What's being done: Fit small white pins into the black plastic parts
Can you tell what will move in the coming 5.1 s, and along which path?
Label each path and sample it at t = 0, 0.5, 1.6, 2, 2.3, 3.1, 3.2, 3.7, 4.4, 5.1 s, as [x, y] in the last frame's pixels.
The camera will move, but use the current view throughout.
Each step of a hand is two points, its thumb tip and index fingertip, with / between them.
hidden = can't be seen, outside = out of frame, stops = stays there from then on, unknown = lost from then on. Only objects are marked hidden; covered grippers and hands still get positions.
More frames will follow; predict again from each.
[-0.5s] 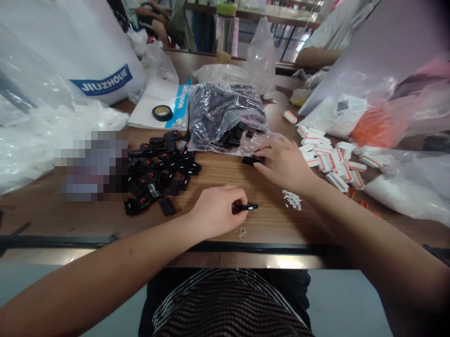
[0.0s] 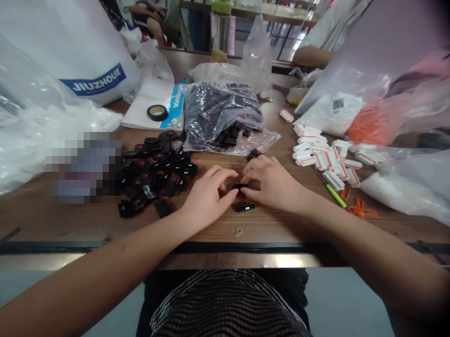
black plastic part: [239, 186] [238, 190] [236, 191] [235, 192] [234, 192] [238, 192] [239, 192] [239, 192] [238, 193] [243, 198]
small white pin: hidden hidden [240, 188] [240, 190] [240, 191] [242, 191] [242, 192] [241, 192] [242, 193] [243, 198]
small white pin: [268, 172] [268, 172] hidden hidden hidden [268, 172] [268, 172] [248, 187] [244, 192] [246, 197]
left hand: [235, 191]/[238, 184] [234, 194]/[237, 189] [236, 196]/[238, 193] [237, 196]/[238, 194] [236, 196]/[238, 192] [236, 196]/[236, 194] [236, 196]/[237, 194] [236, 197]/[237, 195] [236, 198]/[238, 196] [227, 199]/[238, 193]

